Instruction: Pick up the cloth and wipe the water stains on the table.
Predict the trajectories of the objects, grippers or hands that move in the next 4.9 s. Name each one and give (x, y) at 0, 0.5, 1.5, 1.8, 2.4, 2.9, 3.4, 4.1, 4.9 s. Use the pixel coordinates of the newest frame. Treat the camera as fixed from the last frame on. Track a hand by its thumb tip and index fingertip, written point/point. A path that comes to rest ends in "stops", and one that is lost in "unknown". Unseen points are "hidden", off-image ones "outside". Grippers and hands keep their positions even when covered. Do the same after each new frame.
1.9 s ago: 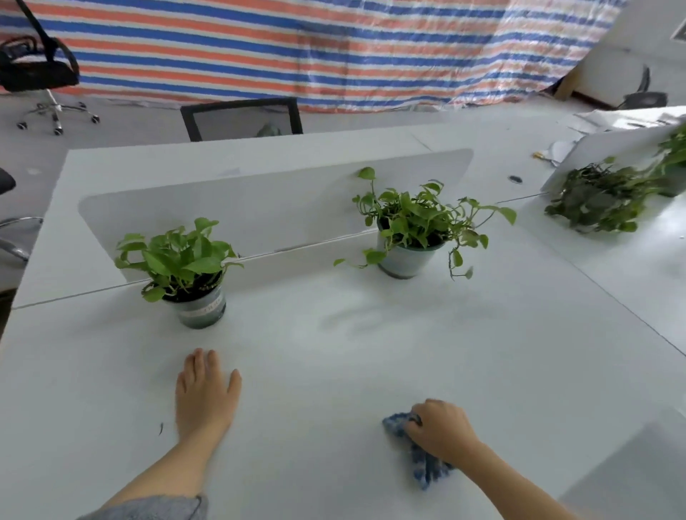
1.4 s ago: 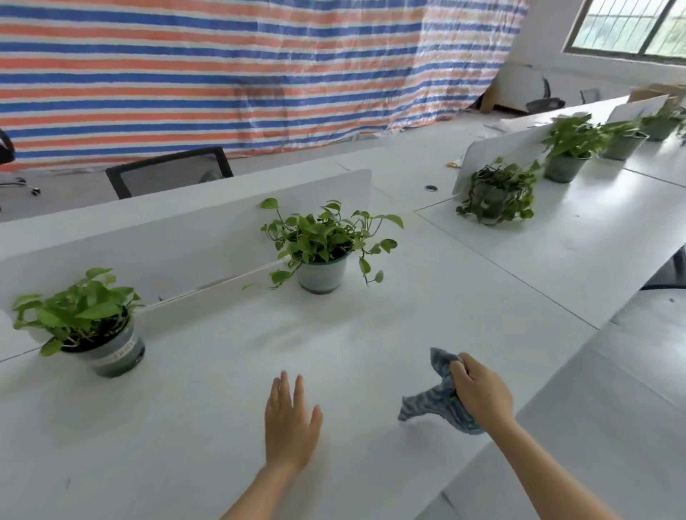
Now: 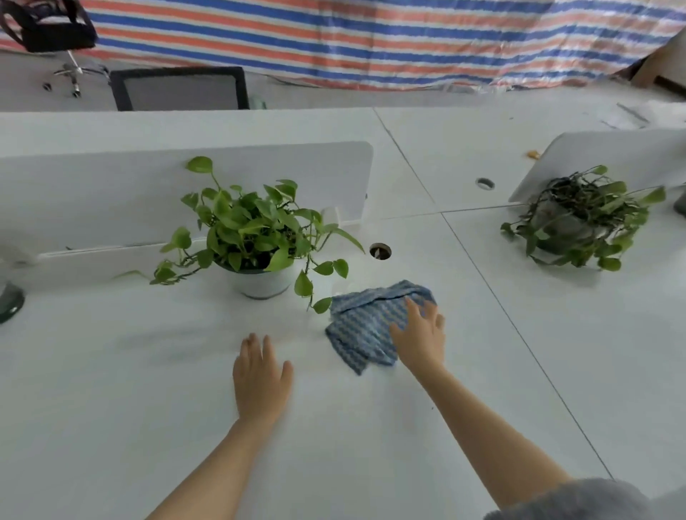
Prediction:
blue striped cloth: (373, 323) (370, 322) (328, 337) (379, 353) (374, 423) (576, 420) outside outside outside
left hand: (284, 360)/(264, 337) (286, 367)/(267, 359) (291, 366)/(265, 353) (286, 361)/(264, 340) (284, 361)/(267, 339) (337, 350)/(324, 324) outside outside (680, 269)/(645, 262)
right hand: (394, 319)/(408, 293) (359, 309)/(383, 284) (321, 343)/(304, 314) (375, 355)/(371, 323) (382, 443)/(377, 429) (618, 414)/(612, 431) outside outside outside

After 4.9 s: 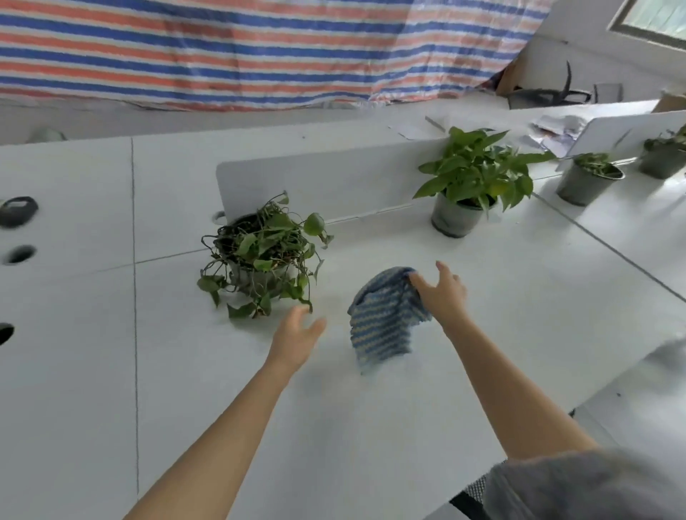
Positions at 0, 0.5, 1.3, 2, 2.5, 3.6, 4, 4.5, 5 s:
blue striped cloth: (384, 315) (387, 310) (332, 282) (311, 365) (410, 347) (598, 435) outside outside (675, 292)
left hand: (324, 316)/(311, 306) (244, 372)/(223, 352) (240, 391)/(215, 387) (243, 377)/(214, 359) (241, 376)/(211, 357) (496, 424)/(452, 353) outside outside (661, 269)/(673, 265)
right hand: (411, 271)/(432, 263) (377, 314)/(390, 294) (304, 285)/(305, 272) (300, 376)/(284, 358) (402, 361)/(415, 339) (605, 408)/(614, 411) outside outside outside

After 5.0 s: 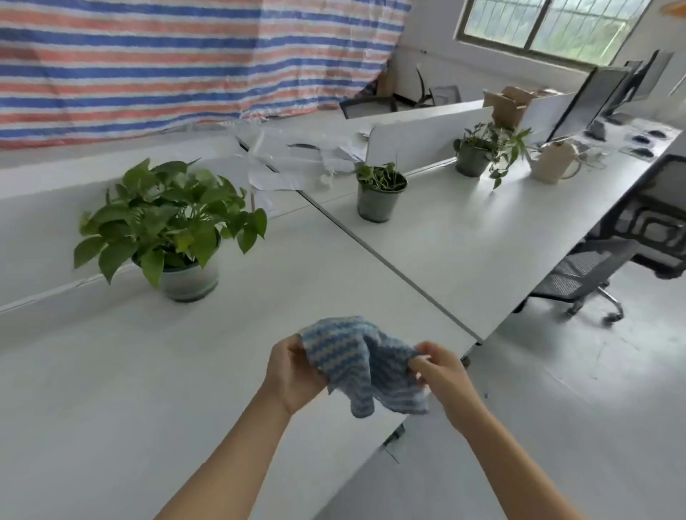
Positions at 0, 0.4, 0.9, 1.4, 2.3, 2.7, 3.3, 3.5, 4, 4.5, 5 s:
blue striped cloth: (360, 362) (337, 309) (327, 299) (248, 282) (209, 334) (161, 340) (255, 325) (305, 320) (367, 304) (448, 291) (542, 289)
left hand: (326, 341)/(346, 329) (249, 350)/(232, 339) (237, 362)/(212, 370) (235, 365)/(207, 360) (240, 364)/(200, 372) (220, 352)/(195, 379) (236, 349)/(181, 355) (231, 353)/(180, 353) (306, 335)/(270, 321) (434, 271)/(439, 273) (524, 260)/(538, 266)
right hand: (410, 363)/(407, 366) (346, 310)/(355, 287) (315, 294)/(323, 271) (233, 268)/(236, 270) (198, 345)/(164, 341) (142, 339)/(112, 323) (261, 323)/(249, 309) (314, 318)/(308, 303) (384, 296)/(385, 303) (462, 288)/(464, 299) (548, 299)/(540, 280)

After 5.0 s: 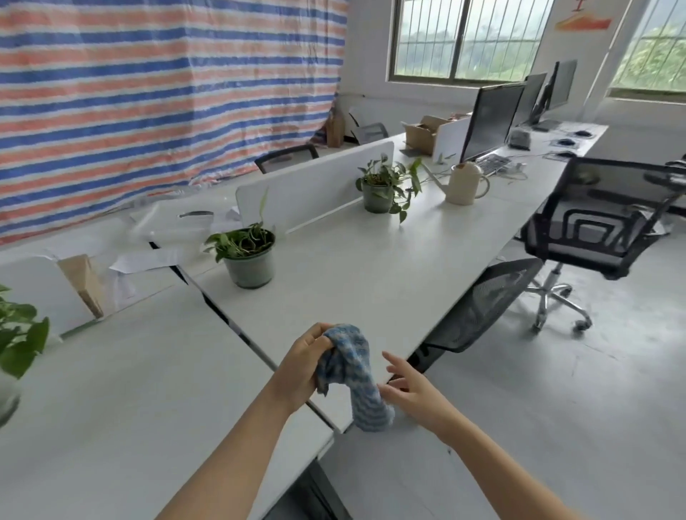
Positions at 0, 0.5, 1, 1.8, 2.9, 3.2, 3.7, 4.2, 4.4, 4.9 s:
blue striped cloth: (353, 373) (371, 373) (323, 296) (323, 306) (300, 266) (307, 284) (321, 315) (362, 322) (372, 312) (420, 273)
left hand: (332, 336)/(345, 343) (331, 355)/(338, 356) (302, 311)/(287, 307) (280, 331)/(264, 335) (274, 319)/(259, 328) (278, 324)/(259, 333) (280, 312)/(256, 318) (286, 321)/(267, 315) (326, 301)/(310, 295) (412, 272)/(410, 269)
right hand: (372, 381)/(377, 349) (393, 365)/(405, 368) (346, 268)/(352, 258) (303, 308)/(305, 294) (282, 273)/(275, 262) (294, 288)/(281, 288) (309, 323)/(309, 332) (362, 324)/(364, 332) (373, 298)/(382, 307) (421, 254)/(427, 268)

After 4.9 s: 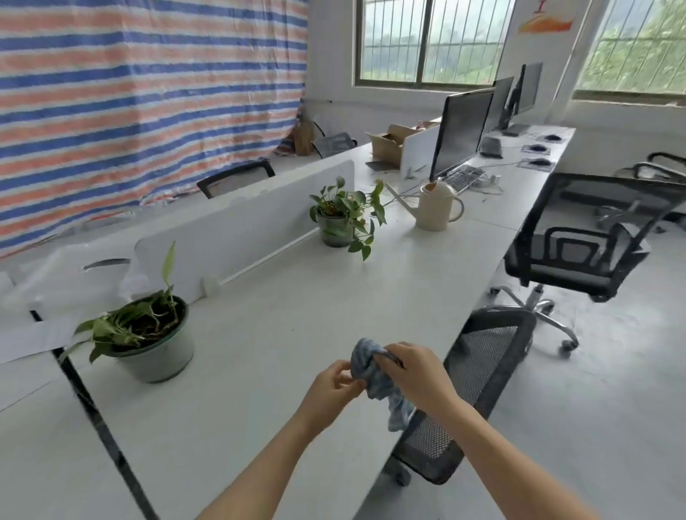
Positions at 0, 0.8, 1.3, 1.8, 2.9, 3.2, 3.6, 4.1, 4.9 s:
blue striped cloth: (378, 377) (612, 391) (678, 343) (636, 272) (500, 218) (445, 202) (411, 229) (372, 224) (394, 222)
left hand: (367, 376)/(365, 368) (570, 322)/(585, 326) outside/(659, 287) (597, 236)/(609, 236) (448, 249)/(451, 253) (410, 254)/(405, 258) (391, 258)/(376, 261) (395, 261)/(377, 266) (395, 260)/(379, 270)
right hand: (377, 350)/(388, 368) (643, 391)/(621, 367) (655, 370)/(663, 337) (656, 288)/(669, 292) (492, 209)/(491, 212) (440, 190)/(437, 193) (415, 230)/(405, 222) (364, 220)/(362, 211) (396, 218)/(391, 211)

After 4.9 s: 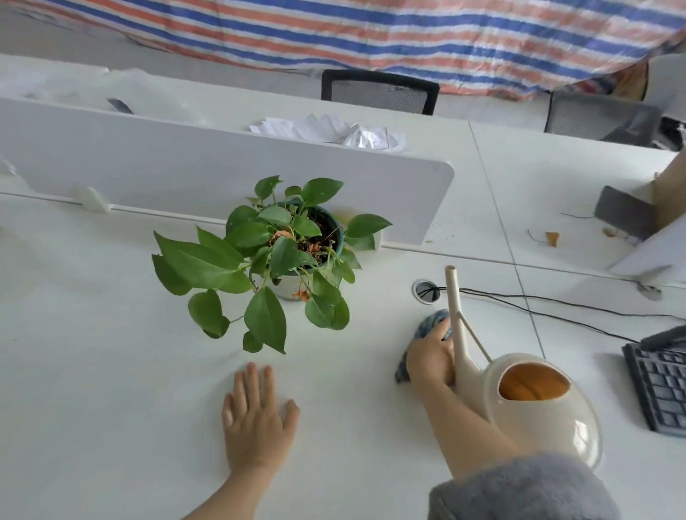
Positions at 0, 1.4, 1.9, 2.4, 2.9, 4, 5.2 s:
blue striped cloth: (424, 341) (353, 467) (300, 509) outside outside outside outside
left hand: (286, 406)/(267, 384) (274, 419)/(270, 418) (342, 444)/(344, 411) (284, 408)/(303, 457) outside/(336, 461) (249, 427)/(263, 424) outside
right hand: (431, 339)/(450, 317) (488, 434)/(467, 440) (363, 473)/(395, 403) (364, 480)/(348, 431) (403, 498)/outside (410, 430)/(408, 420) outside

